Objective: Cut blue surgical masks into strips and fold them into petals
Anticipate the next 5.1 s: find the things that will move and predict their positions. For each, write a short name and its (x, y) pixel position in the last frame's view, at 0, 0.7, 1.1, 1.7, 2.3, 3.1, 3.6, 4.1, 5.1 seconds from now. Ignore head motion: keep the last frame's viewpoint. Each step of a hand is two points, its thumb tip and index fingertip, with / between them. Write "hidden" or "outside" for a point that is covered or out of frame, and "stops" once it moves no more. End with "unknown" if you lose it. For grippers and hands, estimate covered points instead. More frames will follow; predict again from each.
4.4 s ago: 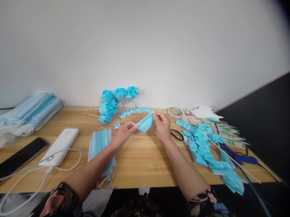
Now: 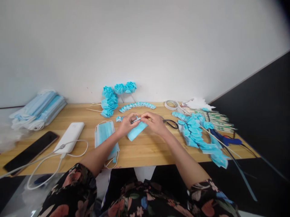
folded blue mask piece: (136, 130) (135, 123) (130, 117) (130, 117) (130, 117) (131, 119) (132, 120) (133, 123) (125, 113)
left hand: (140, 121)/(140, 117) (135, 114)/(134, 116) (126, 109)/(126, 112) (127, 109)/(128, 111) (127, 109)/(127, 111) (128, 111)/(128, 115) (129, 112)/(128, 115) (136, 115)/(134, 116) (123, 107)/(122, 110)
right hand: (141, 118)/(141, 120) (146, 115)/(143, 111) (129, 128)/(130, 129) (131, 129)/(132, 132) (133, 129)/(131, 128) (134, 110)/(137, 118) (142, 107)/(138, 112) (136, 111)/(136, 114) (124, 122)/(128, 126)

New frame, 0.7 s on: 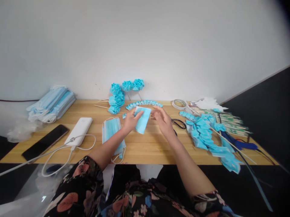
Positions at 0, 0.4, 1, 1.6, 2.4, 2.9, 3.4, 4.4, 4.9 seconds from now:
folded blue mask piece: (142, 121) (137, 114) (137, 115) (137, 115) (138, 117) (139, 117) (141, 121) (132, 110) (132, 112)
left hand: (143, 111)/(141, 114) (134, 106)/(134, 109) (135, 107)/(135, 109) (135, 107)/(135, 109) (135, 109)/(135, 112) (137, 110)/(135, 113) (143, 113)/(141, 114) (130, 105)/(129, 107) (130, 104)/(129, 107)
right hand: (154, 114)/(151, 109) (136, 126)/(137, 126) (137, 126)/(139, 130) (140, 127)/(138, 126) (141, 108)/(144, 116) (150, 105)/(145, 110) (143, 109)/(143, 112) (131, 119)/(135, 123) (130, 121)/(136, 125)

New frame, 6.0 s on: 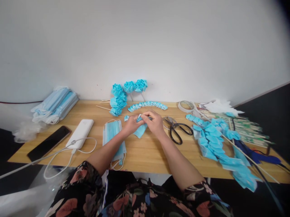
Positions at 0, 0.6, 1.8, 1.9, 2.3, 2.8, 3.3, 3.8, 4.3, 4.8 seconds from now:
folded blue mask piece: (140, 129) (134, 116) (133, 117) (135, 119) (139, 128) (140, 122) (135, 115) (135, 116) stops
black-handled scissors: (176, 128) (176, 128) (176, 128) (176, 128) (176, 128) (176, 128) (176, 128) (176, 128) (176, 128) (167, 131)
left hand: (147, 120)/(143, 122) (134, 109)/(133, 110) (135, 109)/(135, 109) (137, 110)/(136, 111) (144, 119)/(142, 121) (142, 115)/(140, 116) (134, 109)/(134, 110) stops
right hand: (142, 115)/(142, 118) (132, 126)/(136, 129) (134, 129)/(138, 131) (137, 127)/(139, 128) (141, 117)/(140, 116) (146, 112)/(142, 110) (133, 124)/(137, 127) (132, 125)/(135, 129) (166, 127)/(164, 124) (171, 136)/(170, 127)

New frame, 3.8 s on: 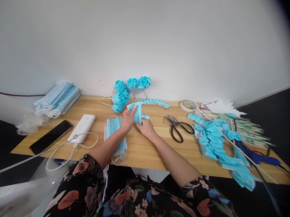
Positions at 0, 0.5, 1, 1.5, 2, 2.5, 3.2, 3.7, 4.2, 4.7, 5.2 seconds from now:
folded blue mask piece: (137, 113) (136, 113) (136, 115) (136, 113) (124, 106) (123, 106) (123, 106) (128, 108) stops
black-handled scissors: (177, 127) (177, 127) (168, 129) (172, 131) (148, 116) (143, 128) stops
left hand: (136, 106)/(137, 108) (136, 105)/(135, 108) (137, 106)/(136, 109) (135, 104)/(135, 106) (122, 98)/(123, 98) (118, 98)/(120, 98) (119, 99)/(121, 99) (124, 100)/(125, 101) stops
right hand: (134, 122)/(137, 126) (168, 125)/(166, 122) (172, 134)/(172, 125) (170, 128)/(162, 122) (147, 113)/(139, 114) (141, 124)/(133, 127) (141, 124)/(133, 128) stops

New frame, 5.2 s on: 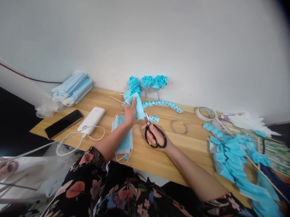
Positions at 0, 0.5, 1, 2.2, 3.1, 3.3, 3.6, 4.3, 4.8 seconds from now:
black-handled scissors: (153, 131) (153, 131) (153, 132) (160, 124) (159, 124) (157, 129) (154, 130) stops
left hand: (135, 97)/(135, 97) (136, 98)/(137, 98) (133, 96)/(133, 96) (141, 100)/(141, 102) (141, 99)/(141, 101) (137, 97)/(137, 97) (137, 97)/(137, 97) (137, 98)/(137, 99) (138, 99)/(139, 101)
right hand: (150, 124)/(142, 128) (154, 126)/(142, 121) (154, 126)/(143, 117) (149, 125)/(152, 112) (154, 122)/(153, 116) (154, 124)/(149, 118) (151, 126)/(144, 118) (151, 125)/(143, 119) (151, 124)/(143, 120)

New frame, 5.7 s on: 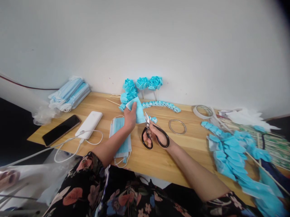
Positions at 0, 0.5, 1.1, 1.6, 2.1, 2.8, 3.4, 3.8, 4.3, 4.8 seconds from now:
left hand: (135, 102)/(136, 102) (134, 102)/(135, 101) (133, 101)/(135, 101) (134, 101)/(135, 100) (138, 103)/(138, 104) (135, 103)/(137, 103) (134, 102)/(136, 101) (134, 102)/(135, 100) (139, 104)/(140, 106) (140, 105)/(141, 107)
right hand: (150, 124)/(143, 125) (150, 124)/(142, 120) (150, 125)/(142, 121) (150, 125)/(142, 121) (150, 124)/(143, 122) (151, 123)/(142, 121) (151, 123)/(142, 120) (154, 123)/(141, 120) (155, 122)/(142, 120) (155, 121)/(144, 120)

